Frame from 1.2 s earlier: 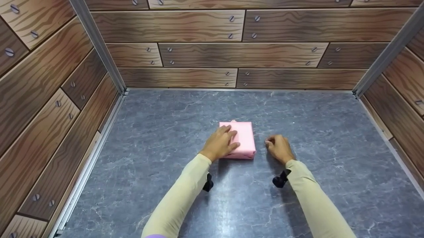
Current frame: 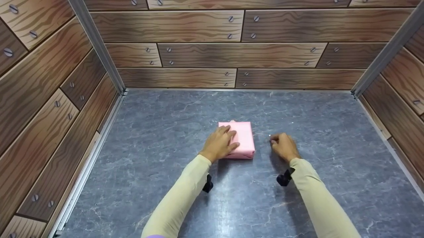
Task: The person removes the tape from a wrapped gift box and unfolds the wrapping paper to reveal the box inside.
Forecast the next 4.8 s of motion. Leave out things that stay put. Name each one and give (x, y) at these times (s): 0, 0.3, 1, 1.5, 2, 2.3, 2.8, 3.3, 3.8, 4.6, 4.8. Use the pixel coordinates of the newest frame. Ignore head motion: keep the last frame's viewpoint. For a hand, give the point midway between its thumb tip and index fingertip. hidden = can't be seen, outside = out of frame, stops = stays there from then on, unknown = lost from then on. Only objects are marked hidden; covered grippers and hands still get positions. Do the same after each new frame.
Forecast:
right hand: (276, 143) (279, 142) (260, 148) (261, 147) (262, 146) (262, 143) (257, 137) stops

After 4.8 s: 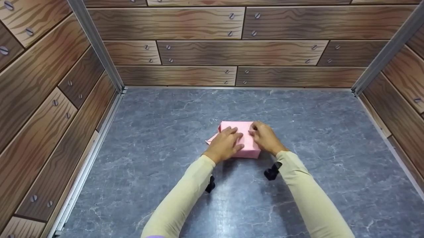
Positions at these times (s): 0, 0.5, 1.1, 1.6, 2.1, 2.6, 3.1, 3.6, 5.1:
pink wrapping paper: (239, 139) (239, 139) (239, 139) (239, 139) (239, 139) (239, 139) (240, 139) (241, 149) (240, 159)
small piece of clear tape: hidden (249, 132) (257, 132) (263, 132) (274, 139) (276, 136) hidden hidden hidden
right hand: (255, 135) (254, 134) (263, 133) (270, 136) (280, 140) (282, 139) (278, 136) (263, 153) (264, 139)

